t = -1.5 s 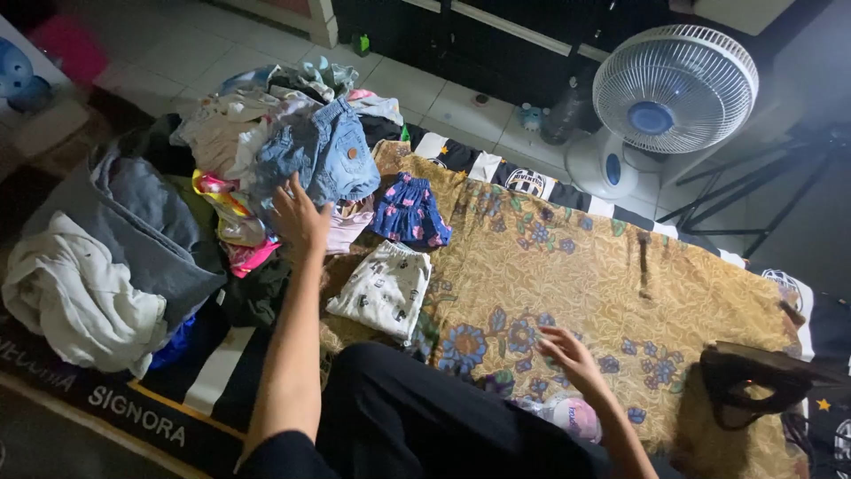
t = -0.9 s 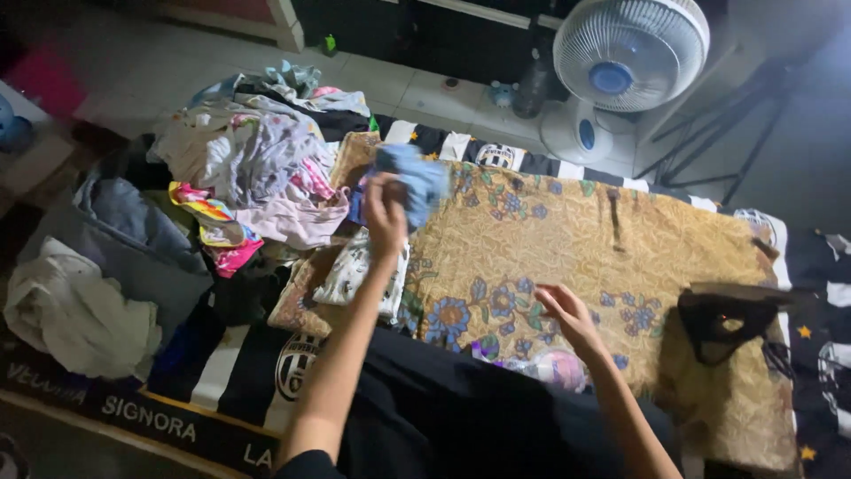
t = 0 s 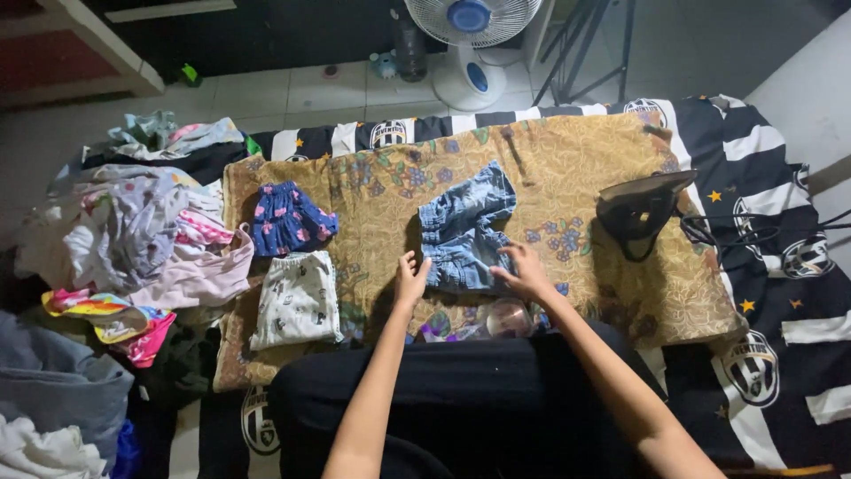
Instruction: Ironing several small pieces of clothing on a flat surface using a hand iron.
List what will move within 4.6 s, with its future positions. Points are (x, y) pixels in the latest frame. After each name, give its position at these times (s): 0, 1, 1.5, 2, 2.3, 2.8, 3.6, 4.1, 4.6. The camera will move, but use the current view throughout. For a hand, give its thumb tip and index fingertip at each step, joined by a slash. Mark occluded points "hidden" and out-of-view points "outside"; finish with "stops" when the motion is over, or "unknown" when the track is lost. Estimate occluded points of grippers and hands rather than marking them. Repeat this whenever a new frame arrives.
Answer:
small light blue denim shorts: (467, 233) (455, 256) (452, 248) (448, 245) (448, 248) (453, 251) (442, 260) stops
clear spray bottle with pink label and purple nozzle: (495, 321) (493, 340) (497, 329) (503, 299) (512, 295) (541, 313) (501, 332) stops
left hand: (431, 256)/(413, 251) (419, 268)/(396, 265) (425, 289)/(409, 273) (428, 288)/(413, 270) (428, 289)/(412, 272) (427, 290)/(412, 273) (405, 241)/(388, 242) (411, 238)/(401, 226) (407, 227)/(389, 226)
right hand: (490, 268)/(496, 248) (451, 377)/(443, 365) (457, 342)/(446, 322) (457, 279)/(465, 268) (483, 297)/(481, 277) (501, 321)/(484, 296) (449, 231)/(464, 230) (456, 232)/(471, 228) (476, 252)/(465, 214)

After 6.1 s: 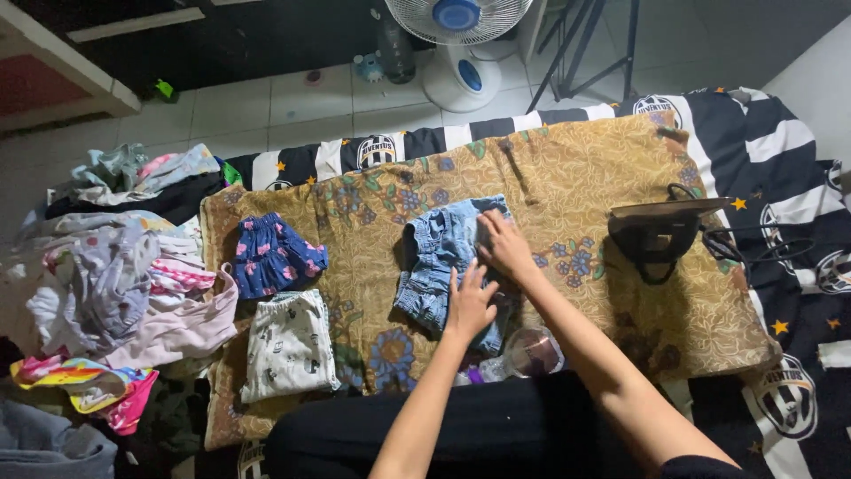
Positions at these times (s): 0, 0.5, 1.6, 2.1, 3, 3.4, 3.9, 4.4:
small light blue denim shorts: (449, 263) (463, 269) (477, 266) (471, 271) (466, 275) stops
black and silver corded iron: (657, 234) (657, 234) (671, 225) (527, 232) (528, 235) (523, 236) (517, 231) (488, 245)
left hand: (494, 307)/(496, 286) (464, 258)/(462, 234) (429, 232)/(419, 235) (424, 231)/(417, 236) (416, 234)/(412, 240) (434, 251)/(407, 238) (429, 269)/(413, 273) (424, 277)/(412, 284)
right hand: (479, 247)/(478, 215) (463, 248)/(457, 215) (655, 240)/(673, 242) (509, 231)/(531, 218) (519, 222)/(531, 216) (507, 235)/(524, 221) (502, 238)/(520, 220) (469, 255)/(486, 236)

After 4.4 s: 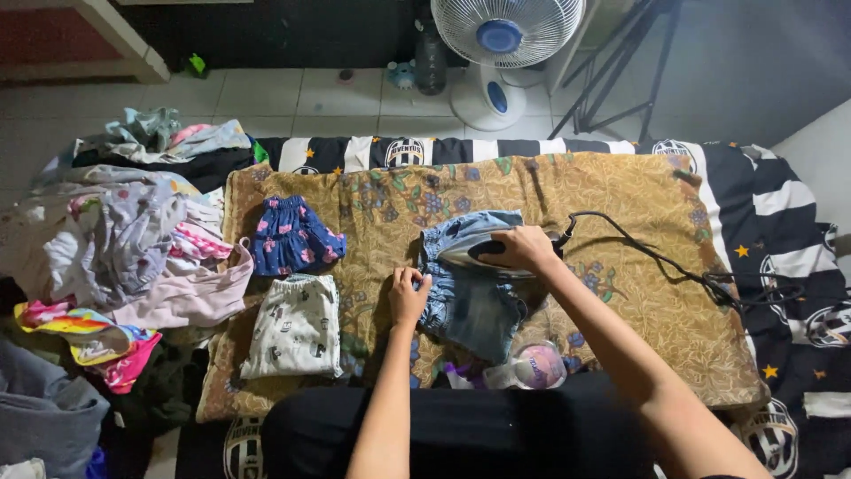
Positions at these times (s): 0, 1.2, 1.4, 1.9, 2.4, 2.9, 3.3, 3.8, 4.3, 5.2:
black and silver corded iron: (497, 253) (512, 248) (520, 249) (534, 255) (509, 257) (493, 256) (502, 256) (483, 247) (527, 252) (605, 263)
left hand: (430, 276)/(418, 281) (425, 278)/(415, 283) (424, 278)/(414, 282) (424, 278)/(415, 283) (424, 278)/(414, 283) (423, 278)/(414, 284) (424, 278)/(414, 283) (424, 277)/(414, 283) (425, 278)/(415, 283) (427, 271)/(412, 265)
right hand: (480, 259)/(497, 244) (500, 243)/(521, 237) (506, 235)/(528, 238) (528, 250)/(543, 245) (505, 267)/(523, 253) (482, 260)/(499, 246) (489, 265)/(506, 250) (465, 248)/(489, 240) (510, 237)/(537, 240) (592, 242)/(614, 226)

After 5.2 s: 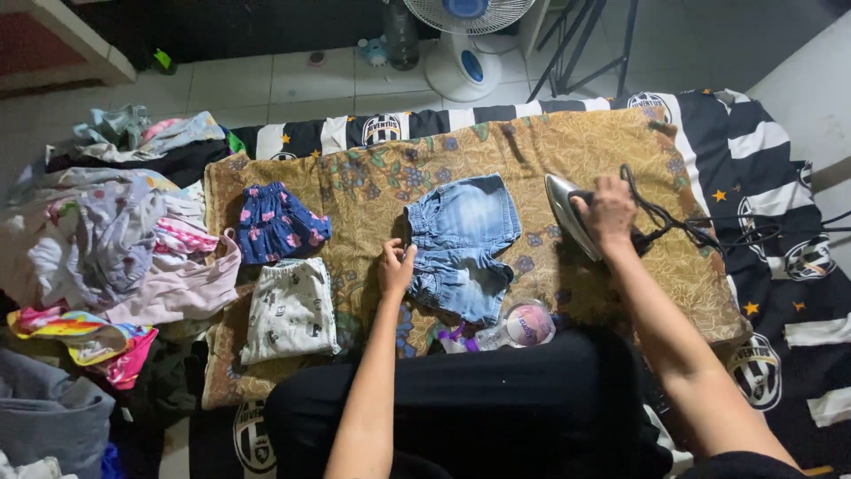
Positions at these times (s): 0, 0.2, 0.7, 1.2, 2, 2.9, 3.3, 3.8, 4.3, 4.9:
small light blue denim shorts: (460, 246) (456, 245) (446, 197) (447, 198) (448, 211) (441, 212) (439, 212) (434, 213) (432, 212) (441, 211)
black and silver corded iron: (588, 221) (590, 225) (590, 225) (590, 225) (556, 213) (515, 235) (508, 241) (491, 232) (486, 230) (516, 237)
left hand: (414, 246)/(399, 243) (422, 232)/(411, 255) (415, 206)/(390, 208) (431, 243)/(413, 231) (424, 240)/(406, 247) (414, 237)/(393, 244) (415, 237)/(394, 243) (415, 245)/(395, 248) (413, 245)/(390, 248) (420, 255)/(396, 252)
right hand: (575, 202)/(595, 184) (503, 217)/(517, 204) (495, 164)/(505, 138) (498, 242)/(520, 220) (538, 201)/(559, 205) (500, 228)/(521, 222) (492, 246)/(505, 229) (478, 232)/(494, 220) (472, 232)/(488, 222) (506, 236)/(518, 226)

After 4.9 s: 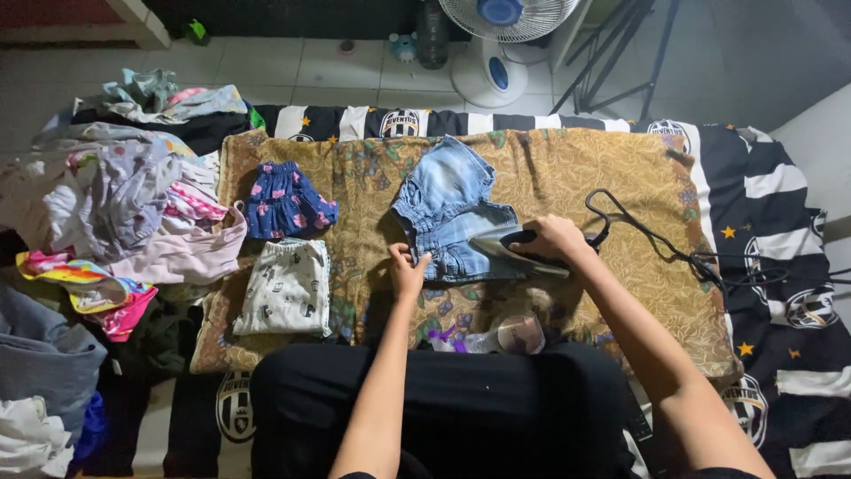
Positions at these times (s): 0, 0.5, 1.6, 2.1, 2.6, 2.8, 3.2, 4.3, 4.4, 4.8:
small light blue denim shorts: (455, 213) (448, 213) (445, 212) (446, 215) (448, 212) (452, 212) (447, 211) (454, 220) (452, 220) (447, 233)
black and silver corded iron: (527, 249) (493, 253) (488, 257) (497, 248) (509, 240) (517, 248) (497, 240) (581, 247) (586, 250) (587, 257)
left hand: (429, 255)/(405, 248) (422, 259)/(416, 259) (443, 276)/(422, 252) (446, 283)/(422, 249) (446, 281)/(421, 247) (440, 280)/(419, 241) (426, 266)/(417, 247) (422, 283)/(427, 257) (421, 282)/(430, 262) (428, 295)/(435, 283)
right hand: (517, 247)/(530, 238) (485, 260)/(498, 248) (471, 266)/(486, 251) (482, 250)/(502, 241) (499, 239)/(515, 233) (501, 252)/(513, 241) (481, 237)/(498, 232) (567, 232)/(592, 228) (561, 232)/(575, 221) (510, 286)/(504, 272)

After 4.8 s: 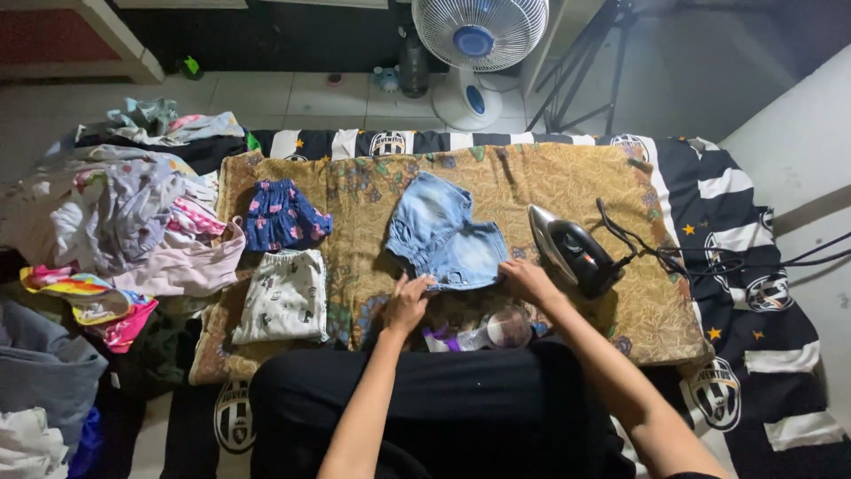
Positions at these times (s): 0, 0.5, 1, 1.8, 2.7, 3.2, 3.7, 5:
small light blue denim shorts: (444, 236) (442, 262) (439, 264) (460, 261) (452, 260) stops
black and silver corded iron: (574, 253) (574, 253) (574, 253) (571, 245) (482, 272) (495, 262) (486, 264) (505, 260)
left hand: (428, 296)/(435, 283) (417, 293)/(407, 293) (409, 292)/(394, 282) (410, 277)/(401, 276) stops
right hand: (506, 283)/(499, 270) (439, 215)/(433, 209) (437, 224)/(442, 218) (568, 242)/(583, 224) (471, 274)/(485, 260) (480, 263)/(496, 250) (473, 270)/(485, 253) (493, 258)/(507, 248)

